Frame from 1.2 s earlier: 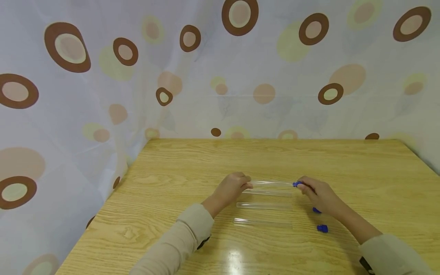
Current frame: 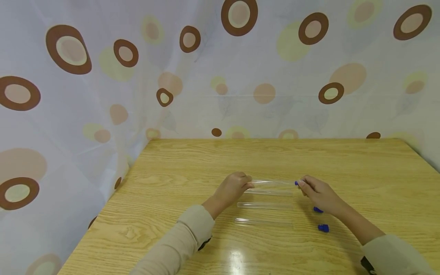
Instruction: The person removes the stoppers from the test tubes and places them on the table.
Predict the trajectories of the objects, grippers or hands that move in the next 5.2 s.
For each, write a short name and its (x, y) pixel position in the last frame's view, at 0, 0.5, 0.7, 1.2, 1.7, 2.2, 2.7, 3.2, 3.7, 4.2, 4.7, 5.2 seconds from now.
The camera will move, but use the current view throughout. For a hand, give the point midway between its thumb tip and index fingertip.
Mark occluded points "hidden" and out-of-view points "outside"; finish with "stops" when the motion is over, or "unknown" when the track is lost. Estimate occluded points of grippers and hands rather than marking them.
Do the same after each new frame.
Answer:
blue stopper: (298, 183) (298, 182) (300, 179) (299, 180) (299, 182) (300, 180) (300, 182) (302, 182) (306, 179) (309, 178) (310, 180) (310, 181)
left hand: (256, 184) (256, 183) (255, 182) (254, 182) (255, 182) (256, 177) (256, 177) (258, 178) (256, 176) (255, 175) (255, 176) (255, 178)
right hand: (302, 185) (301, 183) (301, 181) (299, 181) (300, 182) (301, 180) (301, 182) (302, 182) (307, 179) (310, 178) stops

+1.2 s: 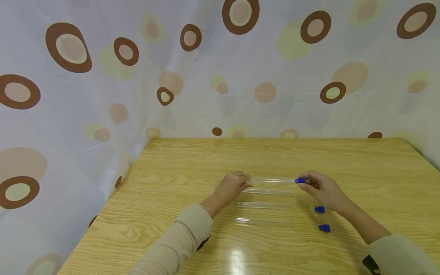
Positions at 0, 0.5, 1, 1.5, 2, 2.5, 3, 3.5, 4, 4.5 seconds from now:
blue stopper: (300, 180) (300, 182) (301, 180) (302, 182) (303, 182) (307, 179) (310, 178) (312, 180) stops
right hand: (300, 181) (301, 182) (302, 180) (303, 182) (304, 182) (308, 179) (311, 178) (313, 179) stops

